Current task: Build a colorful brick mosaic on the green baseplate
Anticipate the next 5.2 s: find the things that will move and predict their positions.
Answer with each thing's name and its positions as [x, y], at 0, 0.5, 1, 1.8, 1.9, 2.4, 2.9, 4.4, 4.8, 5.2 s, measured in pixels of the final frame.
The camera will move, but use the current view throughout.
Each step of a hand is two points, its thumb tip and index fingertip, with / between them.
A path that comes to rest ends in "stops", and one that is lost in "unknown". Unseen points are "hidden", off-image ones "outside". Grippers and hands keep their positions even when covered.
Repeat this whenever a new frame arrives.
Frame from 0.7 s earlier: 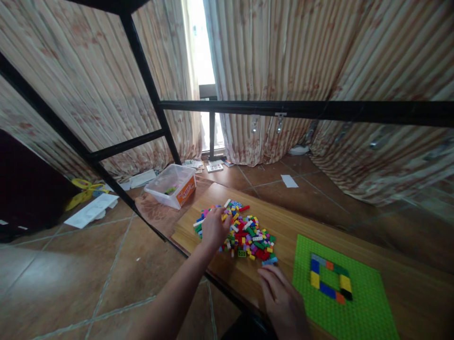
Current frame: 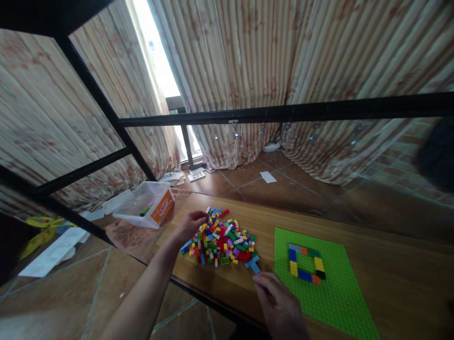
small lilac brick: hidden [279, 288] [335, 287] [325, 279] [325, 278] [327, 279] [325, 279] hidden hidden hidden
left hand: [209, 220]/[211, 220] [283, 288]/[284, 274] [301, 294]/[305, 281] [308, 293]/[316, 278] [309, 293]/[317, 277] [316, 305]/[325, 280] [318, 303]/[323, 281] [261, 306]/[271, 288] [226, 257]/[229, 244] [215, 242]/[217, 231]
right hand: [259, 285]/[252, 282] [284, 299]/[278, 283] [339, 293]/[332, 284] [332, 282]/[329, 280] [332, 282]/[328, 280] [337, 280]/[332, 282] [332, 276]/[329, 282] [285, 241]/[292, 224] [289, 246]/[294, 227] [294, 250]/[297, 232]

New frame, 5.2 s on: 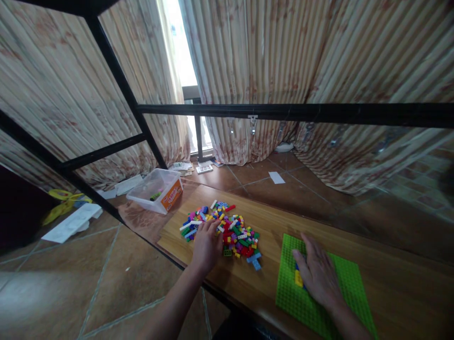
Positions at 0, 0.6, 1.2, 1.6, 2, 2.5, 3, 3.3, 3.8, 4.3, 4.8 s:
dark green brick: hidden hidden hidden hidden [288, 277] [326, 322] [329, 294] [315, 284] [317, 285] [316, 283] [314, 282]
left hand: [219, 233]/[222, 224] [228, 234]/[238, 225] [232, 226]/[238, 227] [233, 226]/[238, 225] [288, 282]/[282, 274] [328, 313]/[320, 329] [301, 294]/[301, 295] [296, 283]/[298, 283] [311, 288]/[314, 280] [309, 283]/[314, 281] [307, 283]/[313, 284]
right hand: [297, 252]/[302, 235] [304, 252]/[302, 239] [376, 255]/[345, 244] [439, 326]/[402, 305] [341, 323]/[334, 301] [331, 334]/[320, 314] [338, 304]/[331, 293] [323, 292]/[319, 281] [323, 293]/[318, 280] [366, 307]/[357, 293] [362, 305]/[348, 292]

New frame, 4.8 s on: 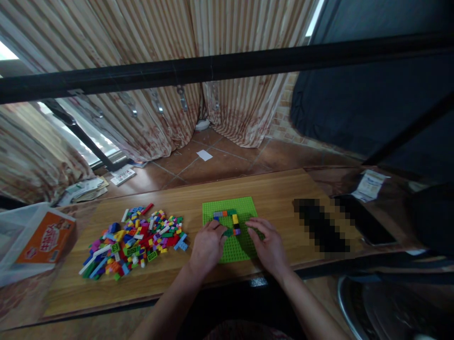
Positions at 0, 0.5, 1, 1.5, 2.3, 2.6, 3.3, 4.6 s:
short light blue brick: [183, 246] [183, 246] [183, 246] [183, 246] [183, 246] [183, 246] [191, 253] [235, 230]
left hand: [224, 237]/[228, 234] [224, 237]/[227, 237] [223, 237]/[228, 236] [230, 241]/[228, 235] [202, 259]/[206, 245] [182, 273]/[188, 269] [178, 276]/[181, 278] [231, 245]/[238, 232]
right hand: [250, 229]/[244, 225] [232, 233]/[229, 230] [231, 234]/[229, 231] [256, 236]/[252, 232] [250, 235]/[246, 232] [230, 246]/[226, 243] [193, 256]/[193, 255] [239, 233]/[234, 232]

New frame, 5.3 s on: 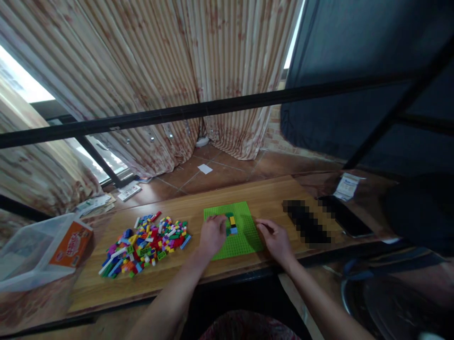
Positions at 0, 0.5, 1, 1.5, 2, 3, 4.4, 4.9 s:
small red brick: hidden hidden hidden [176, 245] [176, 244] [231, 218] [225, 219] [224, 217]
left hand: [223, 224]/[230, 222] [229, 227]/[230, 233] [232, 230]/[231, 234] [225, 241]/[227, 235] [174, 266]/[180, 260] [212, 231]/[217, 226] [227, 229]/[233, 228] [227, 227]/[235, 227]
right hand: [259, 225]/[255, 222] [237, 226]/[239, 235] [235, 229]/[239, 236] [234, 225]/[237, 231] [181, 247]/[181, 239] [236, 223]/[237, 220] [235, 223]/[232, 223] [236, 223]/[233, 223]

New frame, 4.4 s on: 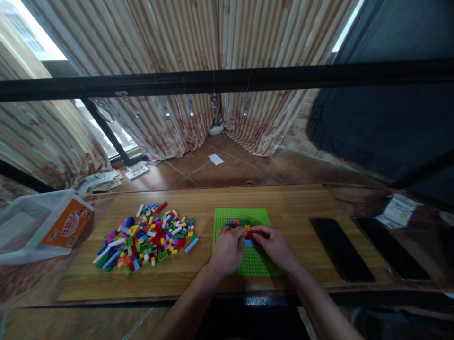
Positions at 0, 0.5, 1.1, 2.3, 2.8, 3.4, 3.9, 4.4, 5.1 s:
green baseplate: [244, 240] [244, 240] [244, 240] [244, 240] [244, 241] [267, 263] [253, 253] [248, 242] [248, 242]
left hand: [242, 238]/[250, 239] [243, 237]/[252, 238] [242, 238]/[249, 239] [238, 241]/[245, 226] [226, 261]/[229, 237] [250, 281]/[255, 258] [243, 277]/[241, 246] [242, 268]/[240, 241] [191, 251]/[193, 251]
right hand: [253, 234]/[248, 231] [254, 234]/[249, 232] [252, 233]/[246, 232] [248, 234]/[246, 234] [270, 272]/[266, 259] [295, 243]/[292, 235] [274, 241]/[270, 232] [251, 234]/[248, 234] [269, 224]/[265, 219]

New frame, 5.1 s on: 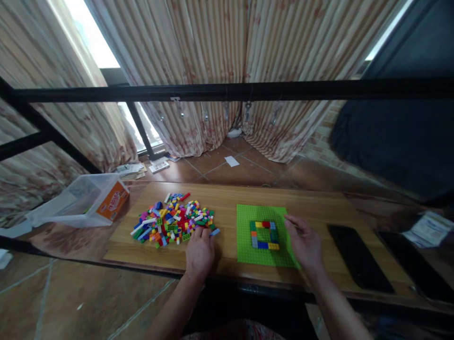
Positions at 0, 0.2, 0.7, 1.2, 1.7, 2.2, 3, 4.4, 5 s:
long light blue brick: [214, 232] [231, 238] [263, 233] [262, 229] [267, 229] [269, 228] [264, 226] stops
left hand: [212, 236]/[213, 236] [227, 241]/[229, 241] [262, 234]/[264, 233] [252, 229]/[258, 223] [258, 229]/[259, 221] [262, 231]/[263, 231] [257, 226]/[258, 225] [255, 222]/[256, 220] [234, 232]/[237, 228]
right hand: [287, 222]/[283, 218] [284, 236]/[278, 231] [269, 234]/[265, 234] [269, 228]/[266, 229] [276, 225]/[275, 223] [277, 228]/[273, 227] [272, 225]/[269, 219] [294, 237]/[288, 232] [289, 245]/[283, 239]

